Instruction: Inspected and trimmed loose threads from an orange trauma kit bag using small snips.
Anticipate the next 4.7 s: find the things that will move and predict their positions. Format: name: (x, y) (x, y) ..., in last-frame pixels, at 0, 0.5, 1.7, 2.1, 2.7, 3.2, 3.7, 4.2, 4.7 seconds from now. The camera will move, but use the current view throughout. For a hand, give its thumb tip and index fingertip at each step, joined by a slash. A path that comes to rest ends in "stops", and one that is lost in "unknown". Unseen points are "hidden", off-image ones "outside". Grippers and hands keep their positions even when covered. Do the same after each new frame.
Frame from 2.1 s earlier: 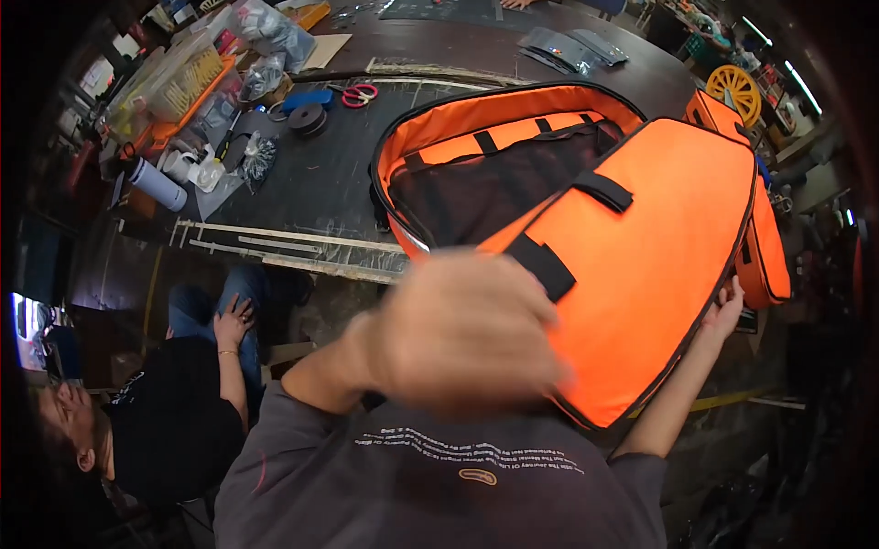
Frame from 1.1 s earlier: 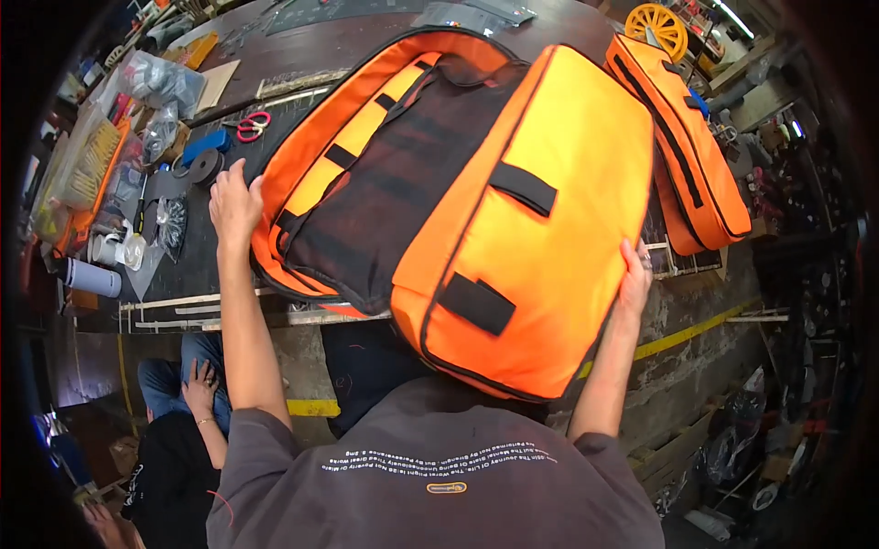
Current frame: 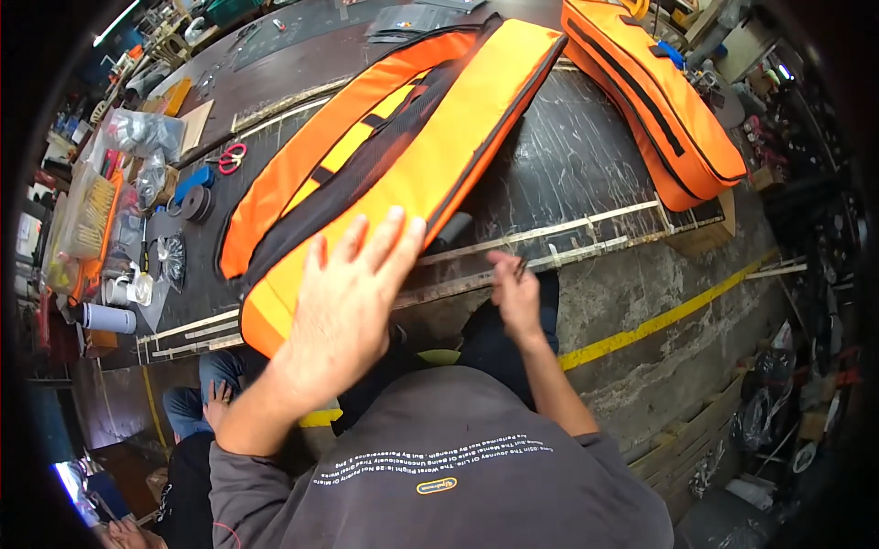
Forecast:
orange trauma kit bag with black mesh lining: (391, 172) (400, 164) (404, 173) (422, 161) (417, 162) (413, 166) (397, 166) stops
small metal thread snips: (521, 269) (545, 88) (545, 203) (525, 227) (520, 220) (522, 215) (502, 197) (496, 206) (496, 214)
left hand: (374, 292)/(412, 219) (382, 263)/(420, 223) (453, 185)/(462, 175) (460, 188)/(466, 182) (466, 191)/(469, 184) (448, 168)/(450, 158) (420, 190)/(428, 175) (404, 157)/(399, 157) (411, 208)/(407, 203)
right hand: (500, 257)/(491, 253) (523, 77)/(532, 110) (531, 196)/(548, 190) (508, 221)/(527, 207) (508, 213)/(521, 209) (496, 198)/(511, 198) (467, 183)/(475, 198) (468, 193)/(477, 204) (467, 197)/(480, 210)

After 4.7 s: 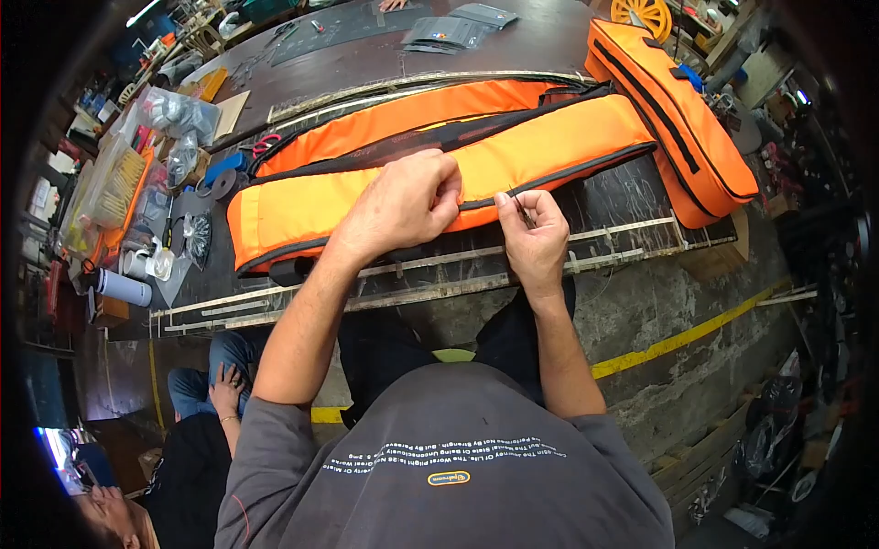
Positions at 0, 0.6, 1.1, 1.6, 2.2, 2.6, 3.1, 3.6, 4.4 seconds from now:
orange trauma kit bag with black mesh lining: (437, 162) (432, 162) (428, 163) (421, 165) (403, 167) (407, 165) (412, 159) (436, 162) (431, 185)
small metal thread snips: (523, 211) (490, 221) (485, 225) (475, 233) (509, 212) (521, 191) (530, 179) (609, 204) (536, 149)
left hand: (446, 199)/(442, 195) (452, 194)/(445, 192) (452, 193)/(446, 195) (420, 177)/(425, 182) (107, 301)/(152, 318) (244, 225)/(243, 215) (405, 399)/(373, 387) (506, 170)/(500, 156) (452, 165)/(445, 167)
right hand: (497, 194)/(509, 207) (474, 218)/(493, 216) (473, 222)/(492, 222) (458, 228)/(478, 228) (475, 214)/(501, 176) (492, 193)/(509, 178) (498, 183)/(516, 159) (592, 186)/(598, 178) (507, 154)/(528, 138)

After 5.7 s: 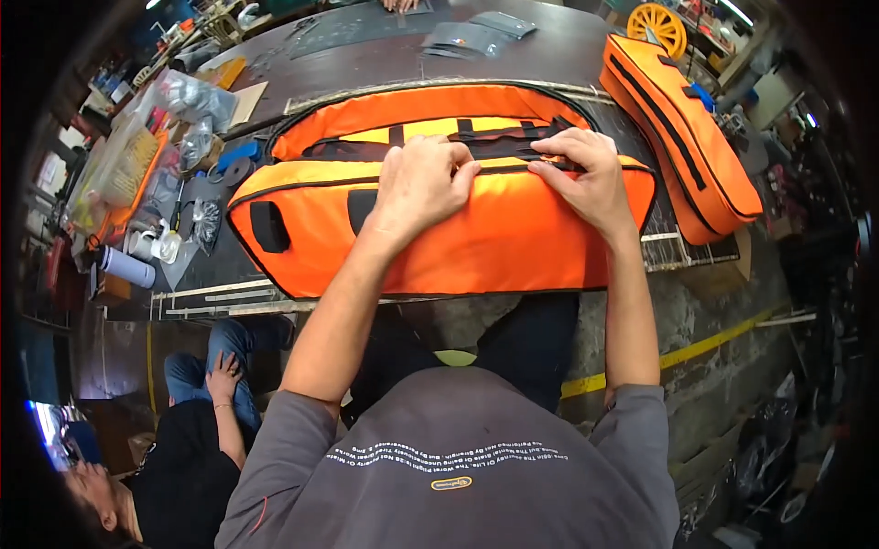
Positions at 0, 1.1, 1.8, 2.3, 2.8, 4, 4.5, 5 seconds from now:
orange trauma kit bag with black mesh lining: (442, 189) (443, 190) (460, 191) (463, 192) (469, 188) (478, 136) (488, 137) (509, 151)
small metal thread snips: (556, 162) (520, 156) (701, 193) (645, 202) hidden (634, 241) (638, 213) (631, 255)
left hand: (472, 166)/(463, 165) (470, 159)/(458, 170) (481, 161)/(458, 166) (492, 175)/(471, 166) (490, 172)/(479, 163) (406, 133)/(391, 146) (449, 179)/(449, 154) (533, 231)/(542, 217)
right hand: (538, 164)/(541, 149) (510, 171)/(505, 153) (694, 181)/(688, 175) (631, 184)/(636, 184) (660, 176)/(653, 180) (620, 213)/(622, 205) (617, 193)/(613, 205) (608, 232)/(612, 225)

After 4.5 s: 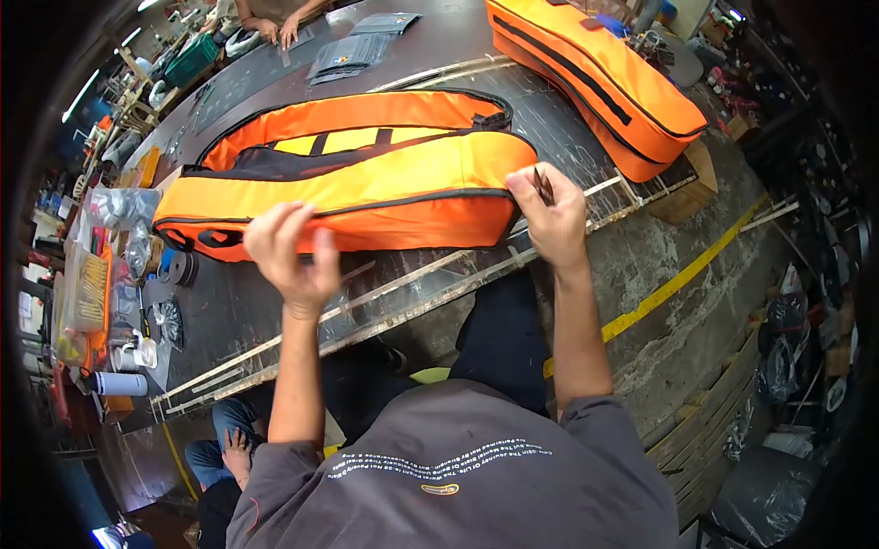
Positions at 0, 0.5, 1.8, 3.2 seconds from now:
orange trauma kit bag with black mesh lining: (350, 173) (369, 182) (370, 194) (372, 200)
small metal thread snips: (543, 187) (547, 237) (522, 295) (525, 278)
left hand: (328, 230)/(315, 209) (427, 251)/(425, 238) (479, 271)/(483, 250) (479, 261)/(475, 256)
right hand: (510, 175)/(512, 188) (511, 222)/(515, 211) (489, 269)/(502, 262) (509, 278)/(525, 267)

